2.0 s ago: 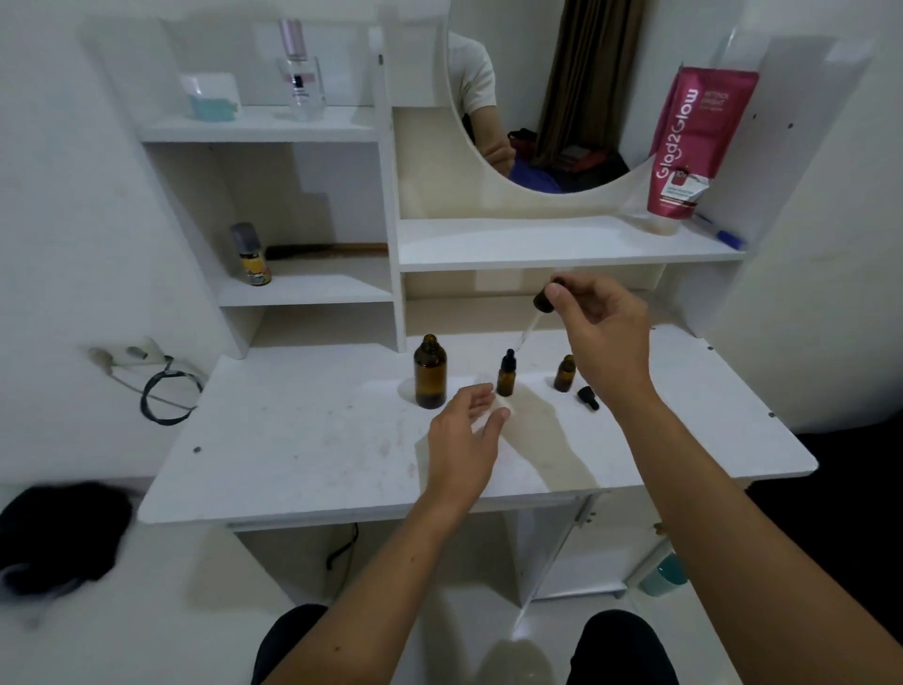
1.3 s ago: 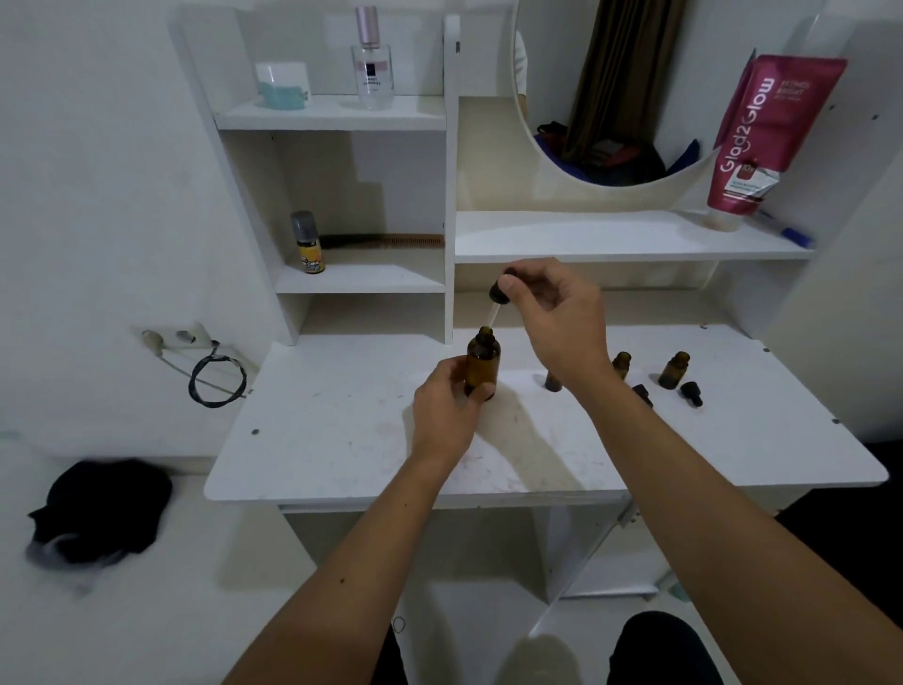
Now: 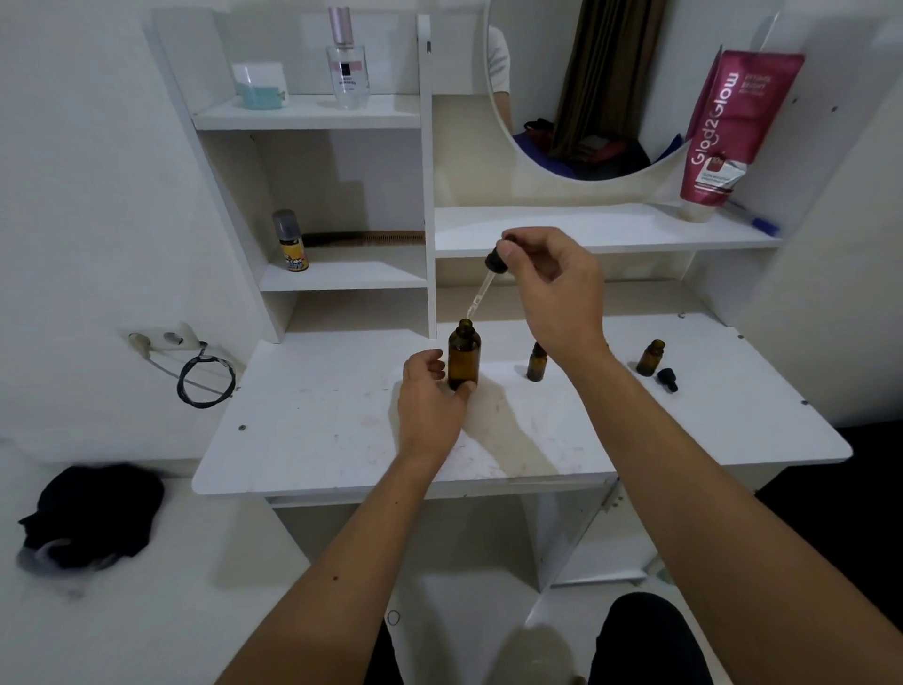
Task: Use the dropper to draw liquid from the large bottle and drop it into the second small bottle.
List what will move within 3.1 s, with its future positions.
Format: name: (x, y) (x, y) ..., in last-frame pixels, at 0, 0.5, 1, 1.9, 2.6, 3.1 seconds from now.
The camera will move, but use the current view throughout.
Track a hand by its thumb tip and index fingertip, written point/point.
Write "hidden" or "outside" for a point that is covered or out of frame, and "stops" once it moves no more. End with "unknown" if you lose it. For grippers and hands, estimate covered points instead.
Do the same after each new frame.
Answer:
large glass dropper with black cap: (495, 263) (616, 302) (651, 296) (614, 322) (627, 311) (603, 293)
left hand: (472, 378)/(437, 352) (555, 397)/(528, 374) (610, 376)/(582, 345) (598, 361)/(591, 350) (601, 369)/(582, 341) (562, 395)/(541, 371)
right hand: (508, 250)/(508, 241) (632, 291)/(630, 282) (667, 288)/(666, 282) (622, 315)/(619, 310) (638, 301)/(634, 296) (615, 284)/(612, 274)

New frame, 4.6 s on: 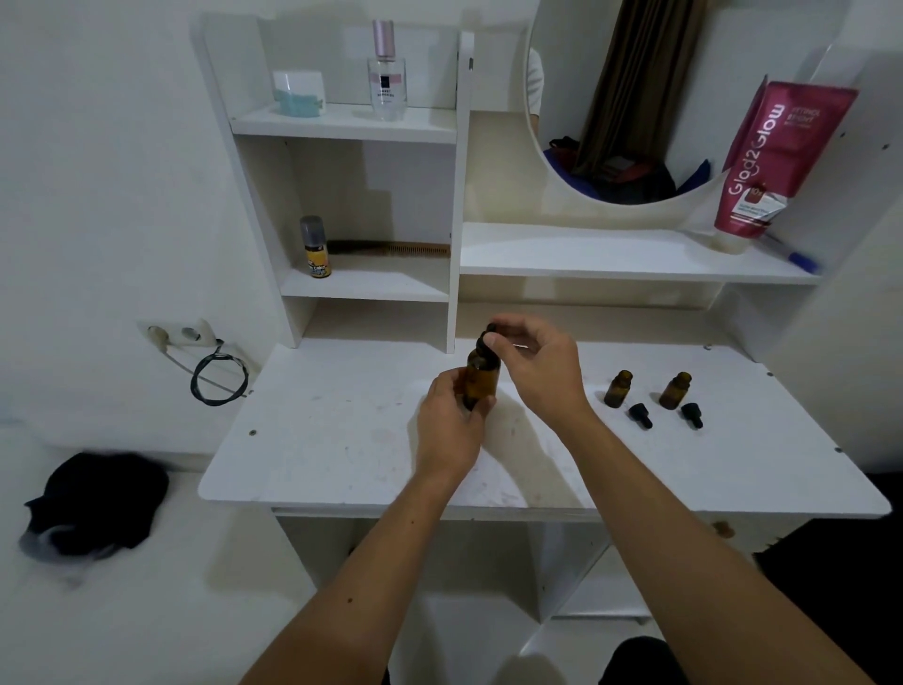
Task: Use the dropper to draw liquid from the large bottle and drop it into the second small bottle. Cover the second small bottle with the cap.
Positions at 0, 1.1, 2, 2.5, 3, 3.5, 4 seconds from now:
small black dropper cap: (641, 415) (647, 415) (675, 365) (647, 363) (629, 375) stops
left hand: (492, 391)/(470, 371) (619, 424)/(596, 391) (624, 393)/(616, 375) (624, 391)/(616, 376) (623, 390)/(618, 377) (620, 392)/(616, 377) (613, 394)/(615, 379)
right hand: (492, 339)/(494, 324) (650, 416)/(662, 404) (688, 373)/(685, 359) (665, 364)/(654, 347) (638, 367)/(639, 354) (631, 372)/(631, 363) (632, 376)/(637, 373)

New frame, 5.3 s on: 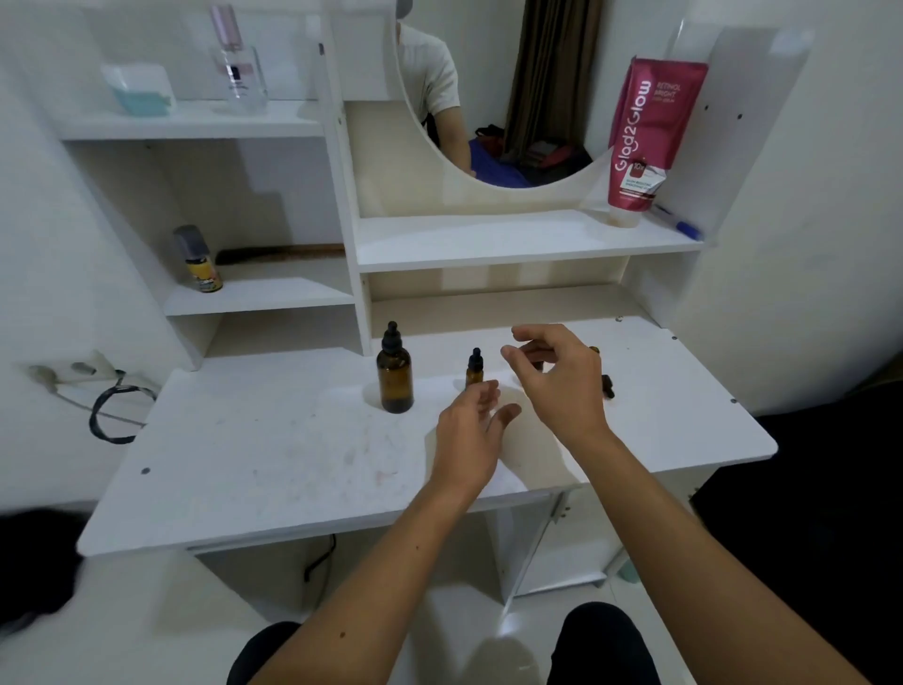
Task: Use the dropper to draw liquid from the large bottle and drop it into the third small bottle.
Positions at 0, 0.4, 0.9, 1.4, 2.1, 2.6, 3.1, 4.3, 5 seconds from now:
large glass dropper with black cap: (392, 336) (392, 336) (393, 343) (394, 324) (517, 311) (654, 314) (620, 317) (622, 303) (459, 302)
left hand: (515, 402)/(497, 380) (407, 408)/(374, 389) (402, 393)/(383, 372) (403, 394)/(383, 373) (432, 411)/(393, 396) (596, 404)/(572, 373) (592, 368)/(583, 352) (588, 383)/(582, 371) (413, 412)/(390, 394)
right hand: (509, 349)/(516, 334) (405, 344)/(415, 326) (398, 329)/(397, 325) (403, 312)/(399, 305) (531, 300)/(530, 281) (670, 304)/(668, 296) (628, 310)/(624, 305) (633, 294)/(630, 284) (473, 290)/(470, 277)

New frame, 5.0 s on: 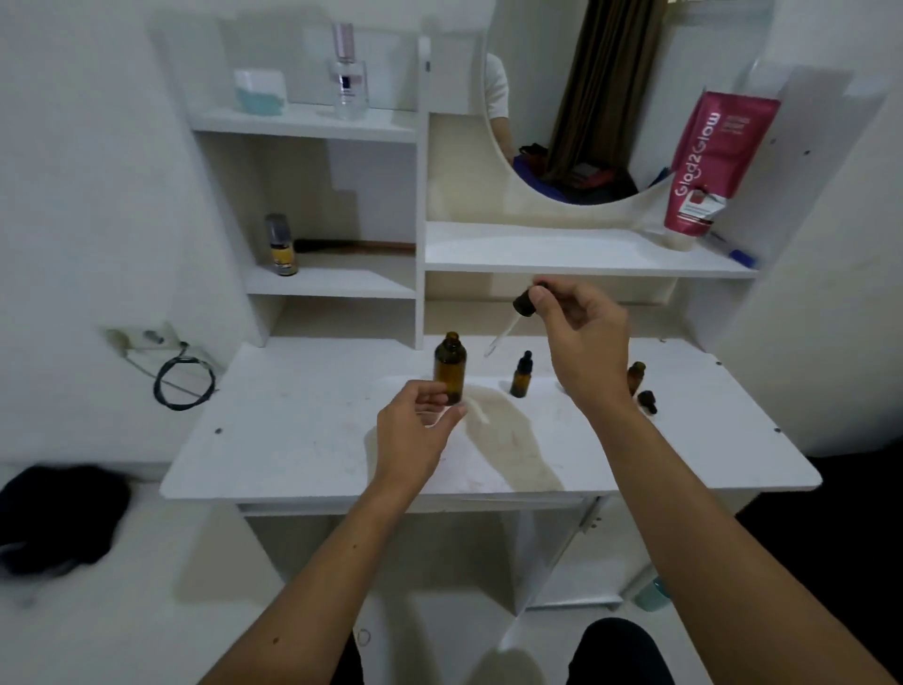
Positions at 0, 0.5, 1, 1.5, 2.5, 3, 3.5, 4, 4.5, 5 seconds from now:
large glass dropper with black cap: (525, 304) (475, 288) (454, 323) (463, 304) (674, 351) (707, 326) (665, 343) (657, 346) (672, 334) (670, 324)
left hand: (465, 404)/(444, 386) (456, 389)/(435, 367) (450, 388)/(435, 367) (452, 387)/(433, 366) (613, 428)/(593, 403) (645, 392)/(620, 361) (636, 381)/(634, 368) (634, 379)/(632, 367) (639, 386)/(623, 363) (617, 423)/(605, 393)
right hand: (540, 294)/(538, 282) (487, 280)/(486, 268) (461, 311)/(458, 308) (472, 293)/(468, 283) (691, 344)/(688, 334) (725, 320)/(722, 312) (676, 334)/(671, 335) (667, 337)/(661, 338) (684, 326)/(680, 321) (685, 315)/(685, 303)

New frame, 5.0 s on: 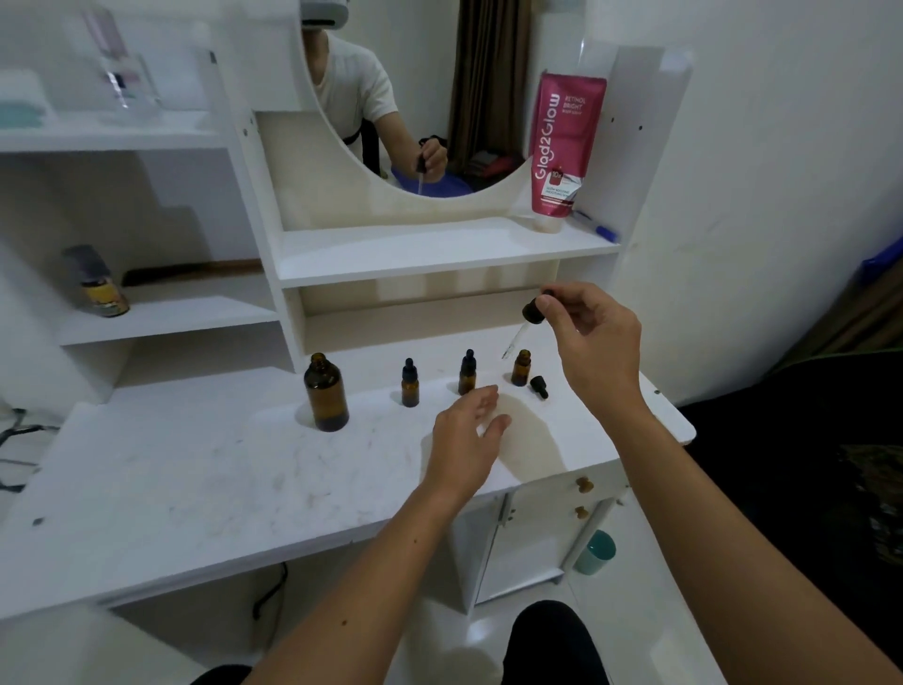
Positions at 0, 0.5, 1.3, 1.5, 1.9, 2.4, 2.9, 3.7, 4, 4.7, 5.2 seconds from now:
large glass dropper with black cap: (533, 312) (397, 326) (314, 330) (315, 346) (318, 348) (323, 303) (449, 319) (557, 305) (537, 324) (534, 333) (534, 333)
left hand: (508, 416)/(494, 387) (359, 433)/(334, 413) (335, 415)/(316, 390) (334, 414)/(314, 390) (334, 413)/(315, 389) (337, 413)/(312, 386) (402, 419)/(385, 407) (532, 382)/(507, 354) (525, 369)/(520, 356) stops
right hand: (544, 301)/(544, 289) (410, 315)/(409, 302) (315, 319)/(313, 303) (316, 334)/(316, 329) (321, 334)/(319, 334) (328, 289)/(326, 276) (458, 305)/(456, 293) (567, 294)/(562, 287) (544, 314)/(541, 309) (541, 321)/(538, 326) (543, 320)/(539, 317)

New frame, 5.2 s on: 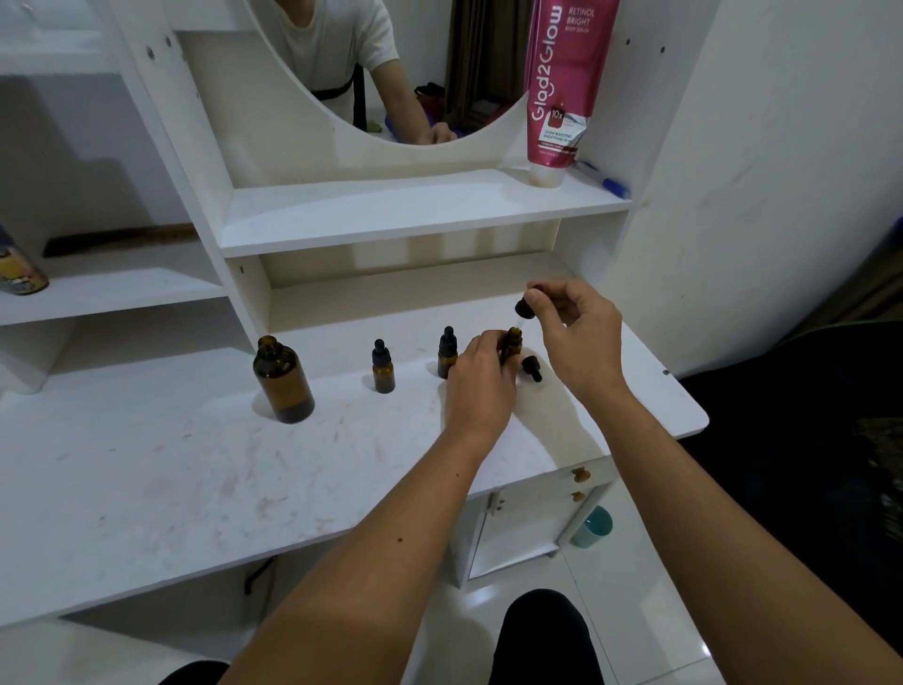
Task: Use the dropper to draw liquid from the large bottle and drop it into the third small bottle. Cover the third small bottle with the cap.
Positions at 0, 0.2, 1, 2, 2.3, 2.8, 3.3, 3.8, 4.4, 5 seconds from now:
large glass dropper with black cap: (525, 308) (533, 298) (470, 283) (260, 293) (262, 344) (265, 337) stops
small black dropper cap: (532, 367) (532, 367) (532, 367) (532, 367) (532, 367) (532, 367) (532, 366) (531, 364) (566, 321) (526, 317)
left hand: (514, 349)/(507, 334) (517, 355)/(502, 331) (410, 408)/(398, 380) (293, 400)/(265, 375) (295, 399)/(267, 375) (297, 403)/(265, 376) (330, 421)/(304, 406) (468, 396)/(458, 372) (519, 364)/(494, 329) (516, 355)/(510, 338)
right hand: (535, 293)/(531, 289) (544, 283)/(540, 278) (482, 267)/(482, 256) (261, 276)/(263, 264) (256, 327)/(260, 309) (280, 338)/(285, 316) (456, 368)/(461, 353) (529, 378)/(543, 372) (579, 328)/(578, 314) (543, 318)/(530, 300)

